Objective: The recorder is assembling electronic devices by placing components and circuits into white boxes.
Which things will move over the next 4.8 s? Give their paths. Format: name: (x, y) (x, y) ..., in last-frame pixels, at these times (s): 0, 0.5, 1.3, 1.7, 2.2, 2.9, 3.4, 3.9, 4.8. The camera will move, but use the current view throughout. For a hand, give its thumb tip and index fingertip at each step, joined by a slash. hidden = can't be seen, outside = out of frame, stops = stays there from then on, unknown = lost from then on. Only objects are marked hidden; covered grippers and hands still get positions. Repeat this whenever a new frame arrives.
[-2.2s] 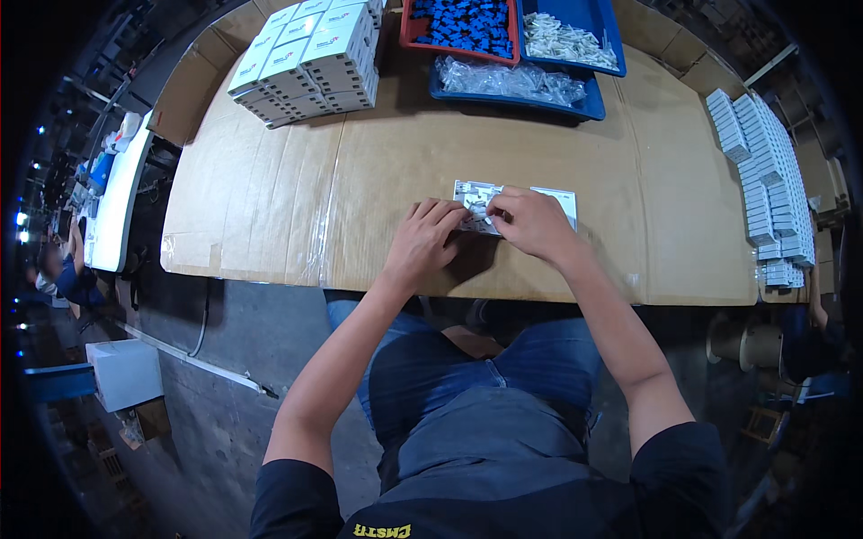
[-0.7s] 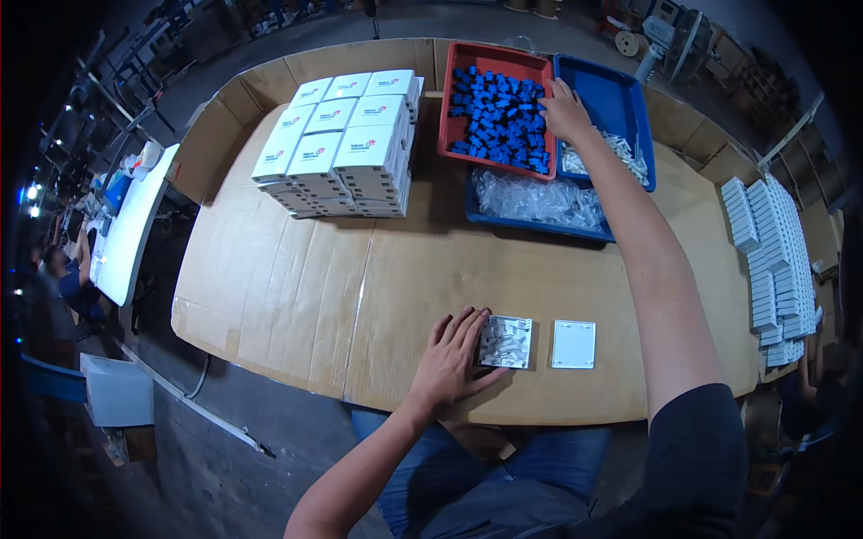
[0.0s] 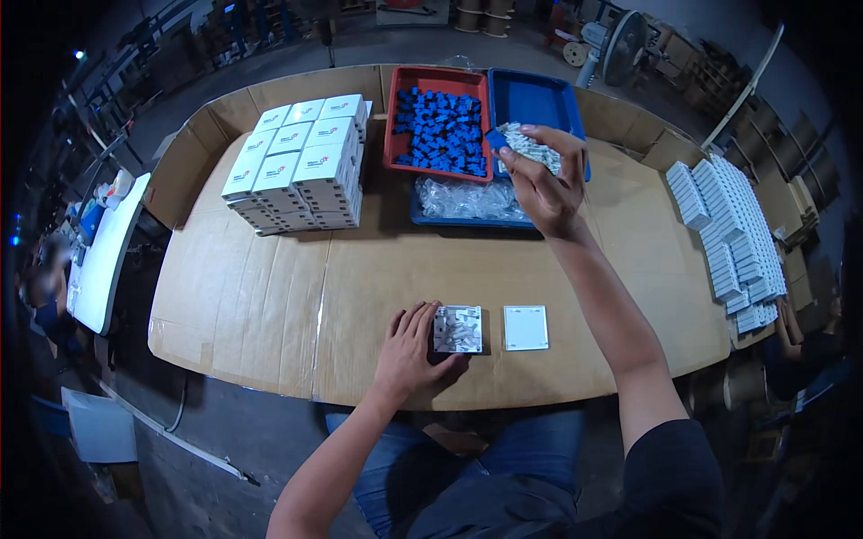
white plastic box base: (458, 329) (458, 329) (458, 329) (458, 329) (458, 329) (457, 352) (458, 384) (481, 396) (480, 397)
white square lid with logo: (526, 327) (526, 327) (526, 327) (526, 327) (528, 323) (545, 328) (540, 342) (499, 379) (478, 396)
small blue connector: (495, 139) (478, 275) (441, 311) (439, 307) (437, 302) (463, 351) (482, 395) (503, 406) (505, 408)
left hand: (458, 356)/(433, 304) (458, 346)/(428, 292) (459, 347)/(430, 297) (454, 346)/(431, 296) (462, 347)/(422, 294) (449, 356)/(423, 325) (423, 366)/(470, 357) (446, 373)/(499, 377) (446, 378)/(489, 369)
right hand: (507, 153)/(507, 153) (476, 281)/(473, 263) (447, 318)/(445, 303) (451, 328)/(448, 303) (543, 344)/(540, 318) (561, 317)/(561, 310) (529, 348)/(537, 317) (506, 360)/(480, 348) (481, 390)/(465, 375)

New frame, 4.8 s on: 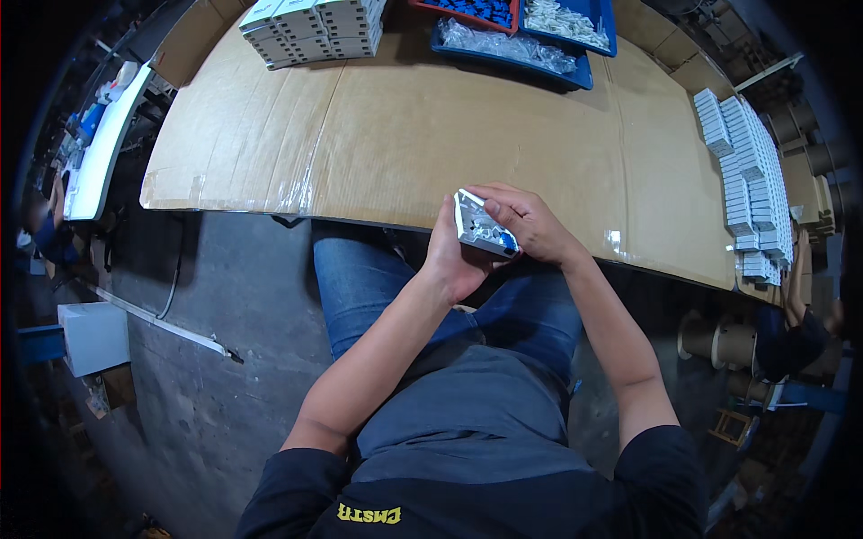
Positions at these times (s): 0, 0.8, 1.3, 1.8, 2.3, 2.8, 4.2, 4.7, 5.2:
white plastic box base: (483, 226) (484, 238) (468, 235) (484, 213) (490, 205) (512, 216) (509, 236) (506, 222) (498, 227)
white square lid with logo: (483, 203) (483, 217) (478, 226) (490, 214) (498, 213) (515, 225) (514, 241) (509, 230) (504, 236)
left hand: (448, 197)/(495, 198) (452, 205)/(493, 206) (449, 202)/(488, 206) (469, 186)/(492, 184) (494, 224)/(491, 187) (497, 241)/(497, 202) (501, 262)/(506, 218) (487, 241)/(484, 204) (466, 217)/(500, 246)
right hand: (487, 202)/(469, 194) (486, 214)/(468, 205) (484, 240)/(468, 204) (486, 228)/(503, 176) (497, 247)/(489, 222) (514, 245)/(521, 210) (512, 265)/(518, 226) (513, 248)/(516, 217) (529, 225)/(527, 200)

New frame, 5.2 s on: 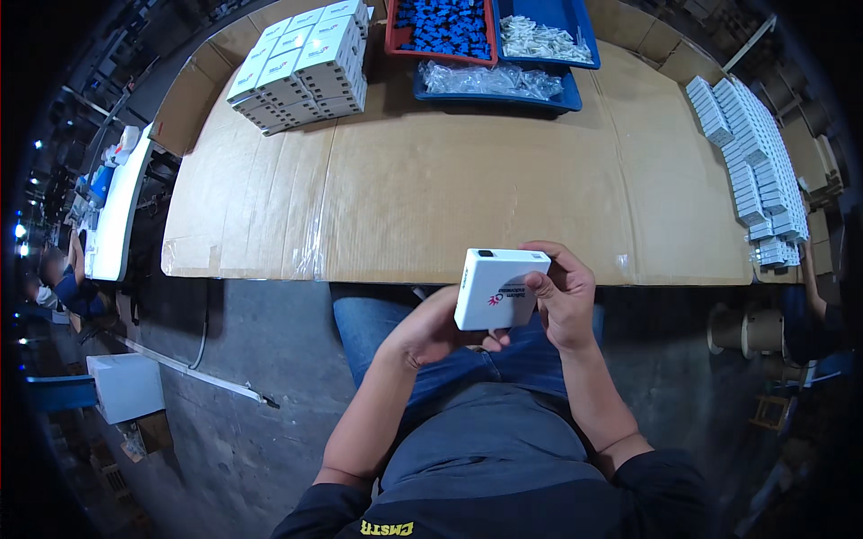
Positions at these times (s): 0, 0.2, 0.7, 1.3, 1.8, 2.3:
white plastic box base: (498, 280) (490, 276) (541, 246) (632, 248) (746, 193) (761, 165)
white square lid with logo: (502, 292) (497, 286) (531, 247) (629, 245) (746, 193) (761, 165)
left hand: (466, 273)/(504, 294) (468, 285)/(504, 296) (538, 290)/(518, 245) (563, 280)/(565, 251) (635, 272)/(640, 241) (637, 290)/(639, 251)
right hand: (525, 278)/(522, 251) (522, 267)/(519, 239) (522, 284)/(559, 217) (617, 268)/(651, 225) (735, 186)/(759, 193) (750, 161)/(772, 166)

